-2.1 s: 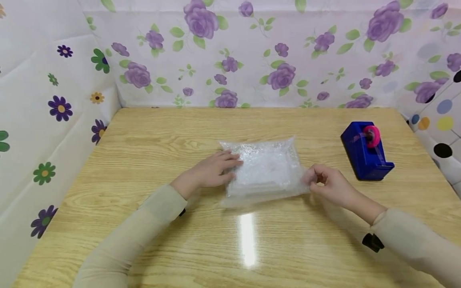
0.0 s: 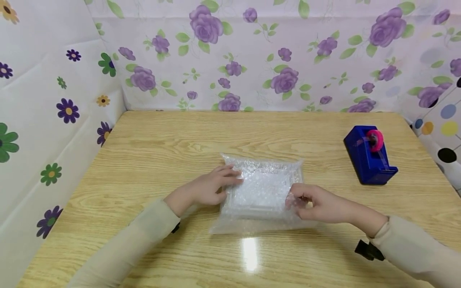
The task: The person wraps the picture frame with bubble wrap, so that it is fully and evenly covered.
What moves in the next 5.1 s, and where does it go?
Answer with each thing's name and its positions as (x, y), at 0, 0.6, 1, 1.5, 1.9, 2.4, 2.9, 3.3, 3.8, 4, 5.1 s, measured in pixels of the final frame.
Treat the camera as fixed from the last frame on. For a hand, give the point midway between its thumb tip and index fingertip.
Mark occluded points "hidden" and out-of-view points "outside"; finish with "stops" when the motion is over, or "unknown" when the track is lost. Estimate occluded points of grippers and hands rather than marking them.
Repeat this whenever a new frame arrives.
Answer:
clear bubble wrap sheet: (262, 196) (263, 196) (265, 194) (267, 191) stops
left hand: (231, 185) (231, 184) (231, 183) (229, 181) (237, 179) (238, 186) (233, 181) (235, 179) (240, 178) (247, 181) (261, 186)
right hand: (288, 209) (278, 202) (279, 193) (282, 177) (280, 174) (280, 175) (279, 176) (279, 177) (277, 176) (274, 174) (274, 177)

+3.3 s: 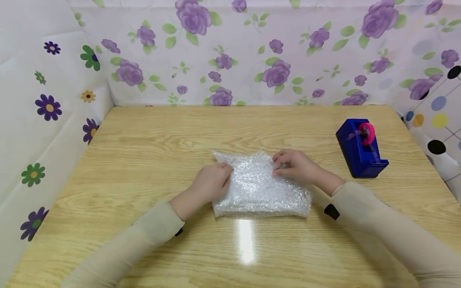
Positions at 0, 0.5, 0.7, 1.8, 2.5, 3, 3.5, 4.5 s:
clear bubble wrap sheet: (261, 186) (261, 185) (261, 185) (258, 185) (258, 183) (257, 184) (257, 183) (256, 173)
white picture frame: (259, 185) (259, 185) (260, 185) (258, 185) (258, 183) (257, 184) (258, 183) (256, 173)
left hand: (227, 176) (232, 174) (238, 178) (253, 183) (255, 186) (258, 187) (259, 186) (260, 177)
right hand: (271, 173) (269, 171) (266, 169) (266, 173) (266, 172) (268, 171) (267, 169) (363, 146)

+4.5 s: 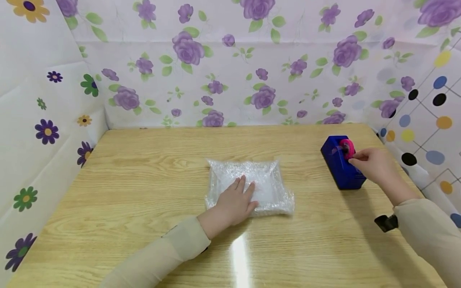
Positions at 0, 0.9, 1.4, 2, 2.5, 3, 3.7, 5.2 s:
strip of clear pinkish tape: hidden (351, 160) (353, 156) (360, 167) (370, 185) (364, 177) (360, 176) hidden
right hand: (343, 158) (350, 166) (352, 161) (352, 170) (361, 184) (357, 179) (352, 176) unknown

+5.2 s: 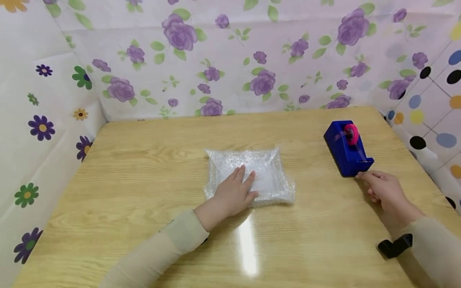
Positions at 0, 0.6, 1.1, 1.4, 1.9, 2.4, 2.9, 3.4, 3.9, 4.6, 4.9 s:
strip of clear pinkish tape: hidden (353, 182) (339, 174) (329, 165) (295, 155) (266, 150) (254, 148) (247, 156) stops

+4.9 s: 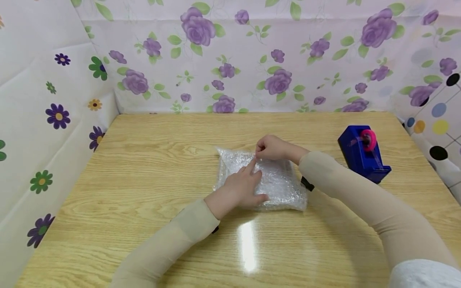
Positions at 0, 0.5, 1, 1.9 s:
left hand: (261, 185) (262, 183) (261, 184) (259, 175)
right hand: (255, 156) (255, 157) (266, 156) (270, 153)

